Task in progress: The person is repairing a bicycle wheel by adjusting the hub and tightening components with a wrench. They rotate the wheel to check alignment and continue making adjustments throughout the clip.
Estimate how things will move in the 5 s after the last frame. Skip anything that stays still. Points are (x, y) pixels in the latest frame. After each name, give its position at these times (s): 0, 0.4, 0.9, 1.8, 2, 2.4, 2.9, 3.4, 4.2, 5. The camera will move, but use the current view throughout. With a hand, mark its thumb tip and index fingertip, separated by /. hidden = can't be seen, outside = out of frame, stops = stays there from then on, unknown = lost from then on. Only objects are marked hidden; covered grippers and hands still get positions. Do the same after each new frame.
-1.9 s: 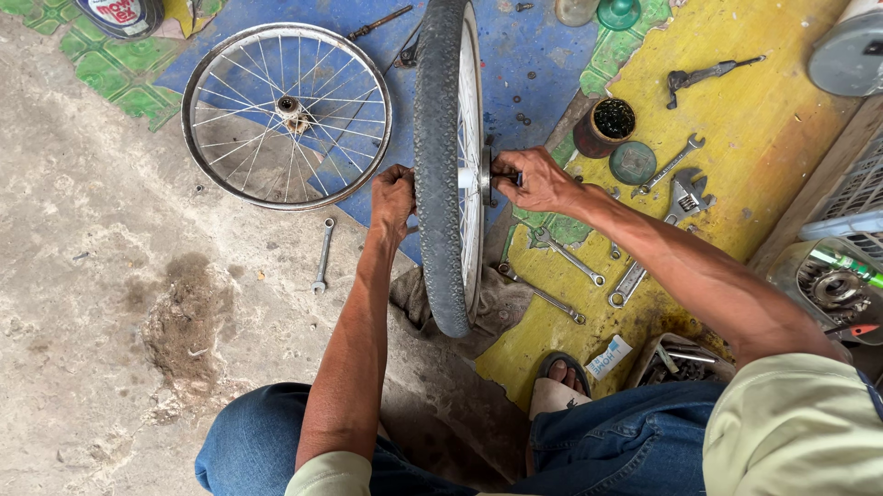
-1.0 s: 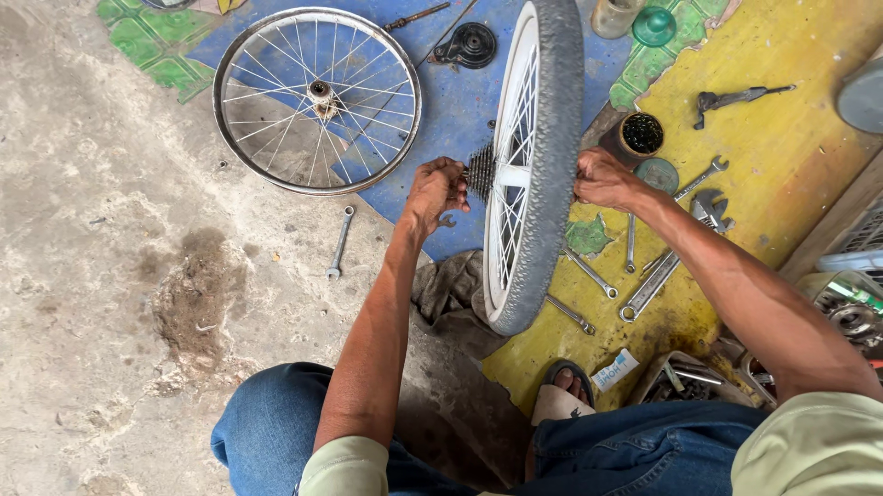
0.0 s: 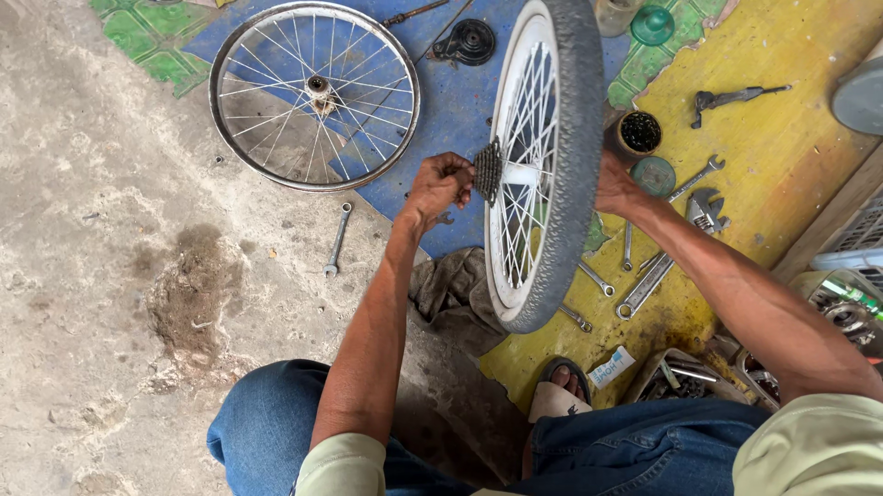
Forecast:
white-rimmed bicycle wheel with tire and sprockets: (535, 174) (506, 177) (459, 173) (625, 164) (637, 164) (608, 175) (466, 172) (434, 181) (421, 185) (423, 186)
left hand: (469, 172)/(474, 173) (450, 177)/(455, 175) (425, 176)/(429, 172) (518, 174)/(525, 173) (486, 179)/(500, 168) (415, 162)/(420, 165) (426, 181)/(428, 181) (400, 189)/(401, 194) (378, 180)/(381, 169) (387, 188)/(393, 177)
right hand: (549, 183)/(556, 180) (535, 180)/(535, 175) (501, 176)/(501, 184) (616, 173)/(609, 172) (624, 174)/(616, 173) (612, 180)/(605, 182) (508, 167)/(510, 165) (486, 181)/(485, 184) (483, 193)/(479, 188) (478, 184)/(488, 212)

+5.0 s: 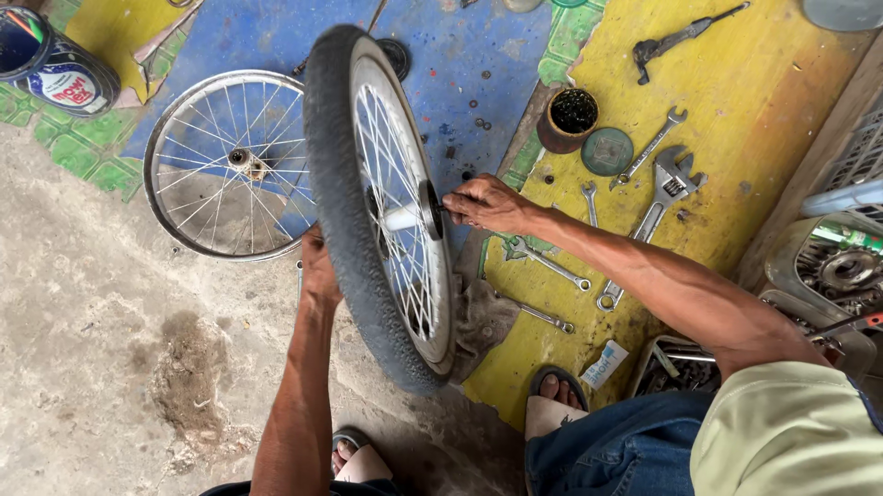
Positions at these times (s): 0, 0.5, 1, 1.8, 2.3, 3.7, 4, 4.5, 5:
white-rimmed bicycle wheel with tire and sprockets: (385, 215) (366, 212) (375, 198) (382, 195) (371, 196) (363, 190) (360, 189) (363, 181) (365, 188)
left hand: (352, 225)/(356, 213) (308, 207)/(327, 200) (329, 137)/(276, 74) (399, 124)/(296, 66) (383, 122)/(285, 66) (373, 133)/(269, 68) (378, 139)/(275, 76) (369, 138)/(270, 75) (357, 118)/(263, 58)
right hand: (436, 201)/(456, 225) (420, 200)/(436, 223) (437, 178)/(447, 206) (482, 304)/(486, 289) (475, 303)/(487, 305) (505, 135)/(501, 122) (491, 125)/(485, 109) (469, 143)/(467, 135) (439, 157)/(438, 161)

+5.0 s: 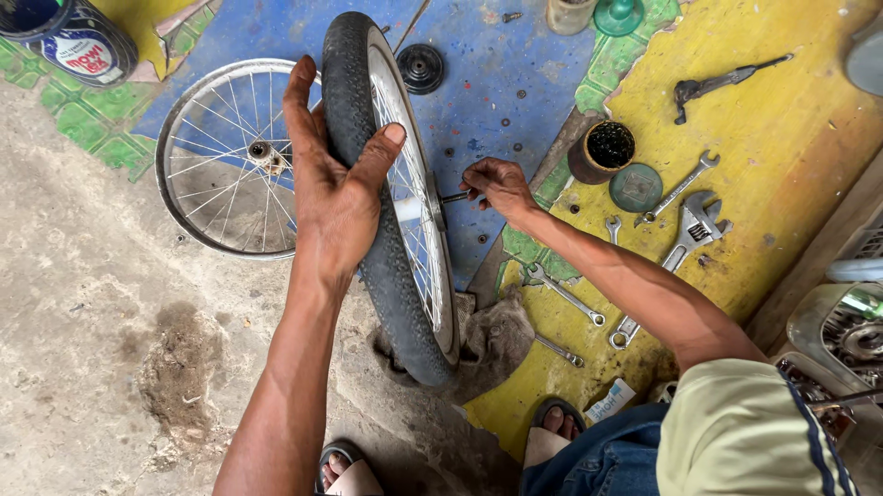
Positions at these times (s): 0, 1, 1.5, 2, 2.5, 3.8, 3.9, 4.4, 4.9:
white-rimmed bicycle wheel with tire and sprockets: (393, 205) (398, 208) (412, 206) (467, 179) (456, 182) (436, 193) stops
left hand: (396, 134)/(305, 60) (403, 131)/(314, 66) (434, 125)/(344, 58) (386, 147)/(386, 159) (393, 185)/(395, 194) (385, 194)/(391, 213) stops
right hand: (459, 170)/(458, 173) (477, 188)/(466, 171) (485, 188)/(477, 167) (510, 179)/(500, 161) (501, 182)/(493, 164) (476, 177)/(490, 200) (474, 171)/(493, 201) stops

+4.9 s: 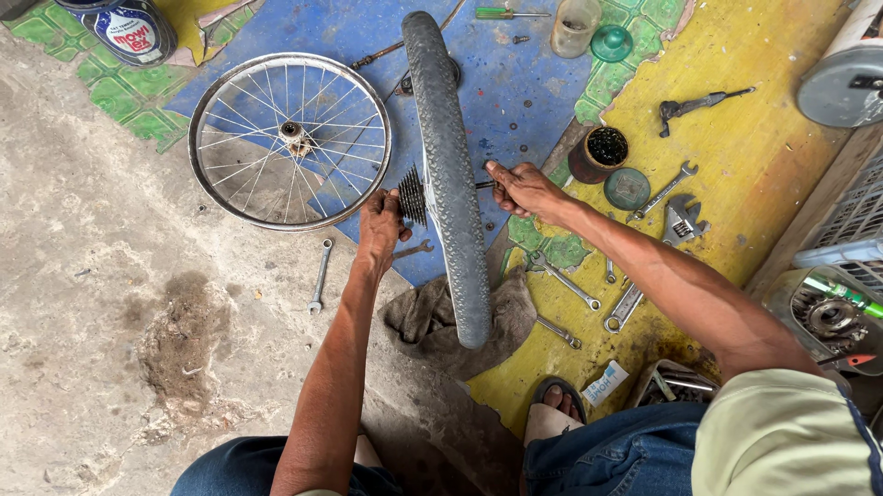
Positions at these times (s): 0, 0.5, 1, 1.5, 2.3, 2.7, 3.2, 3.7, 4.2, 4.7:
white-rimmed bicycle wheel with tire and sprockets: (447, 187) (447, 186) (443, 188) (447, 190) (416, 190) (416, 191) (424, 191) (432, 191) (439, 192) (444, 191)
left hand: (395, 188)/(399, 207) (394, 188)/(400, 206) (393, 189)/(397, 207) (395, 189)/(398, 208) (375, 192)/(374, 210) (375, 194)/(376, 212) (380, 193)/(381, 212) (385, 192)/(385, 212) (390, 193)/(389, 212) (392, 191)/(393, 210)
right hand: (480, 162)/(495, 198) (485, 171)/(491, 191) (479, 171)/(488, 198) (480, 166)/(498, 204) (462, 169)/(476, 210) (459, 175)/(476, 209) (466, 177)/(476, 199) (470, 168)/(487, 205) (474, 174)/(485, 205) (474, 180)/(485, 205)

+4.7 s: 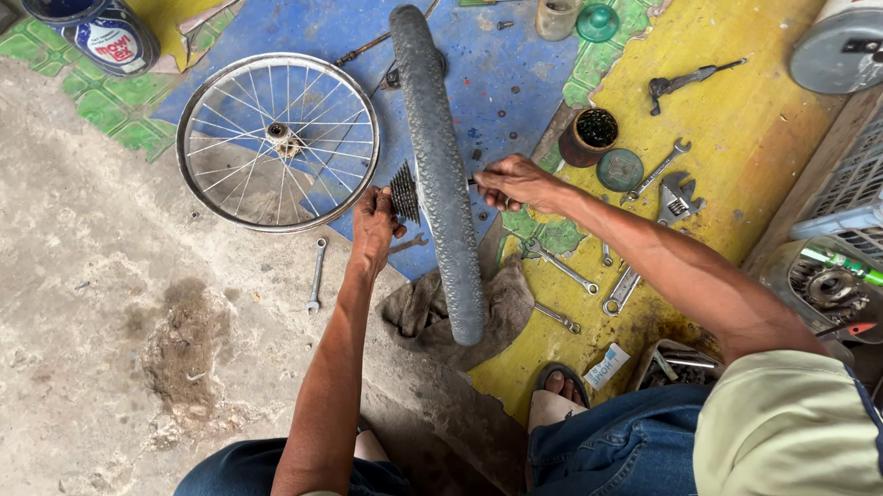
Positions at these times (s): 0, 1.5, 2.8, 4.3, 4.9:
white-rimmed bicycle wheel with tire and sprockets: (437, 183) (421, 184) (428, 184) (445, 177) (477, 173)
left hand: (386, 187)/(388, 205) (377, 189)/(378, 207) (382, 188)/(383, 206) (390, 185)/(394, 203) (413, 178)/(403, 176)
right hand: (466, 170)/(480, 194) (460, 161)/(477, 197) (465, 157)/(473, 193) (475, 164)/(479, 189) (487, 162)/(505, 184)

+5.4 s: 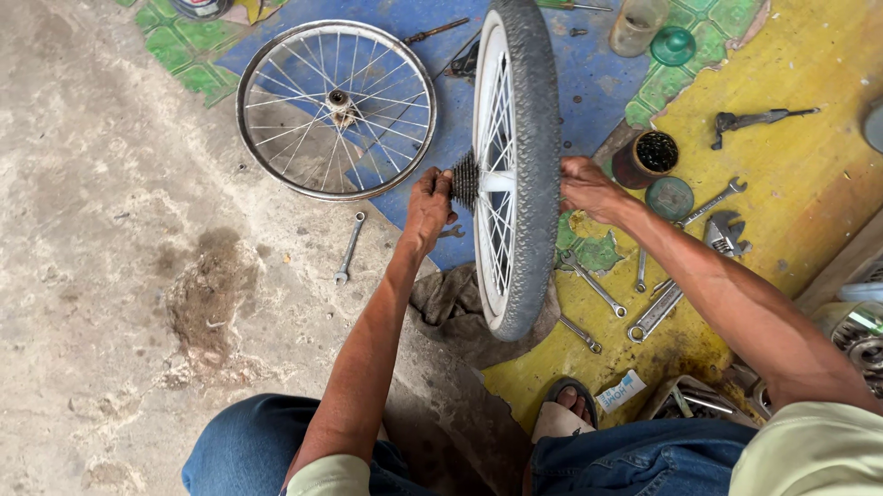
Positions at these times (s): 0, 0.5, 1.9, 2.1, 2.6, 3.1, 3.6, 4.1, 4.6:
white-rimmed bicycle wheel with tire and sprockets: (512, 178) (517, 176) (487, 180) (495, 180) (505, 174) (493, 173) stops
left hand: (447, 171)/(448, 172) (447, 169)/(450, 187) (434, 179)/(431, 193) (440, 178)/(438, 192) stops
right hand: (532, 174)/(531, 185) (532, 176)/(533, 182) (512, 175)/(513, 190) (523, 170)/(521, 190) (525, 171)/(523, 181) (522, 170)/(518, 182) (530, 165)/(523, 184) (520, 163)/(522, 194) (522, 166)/(528, 195)

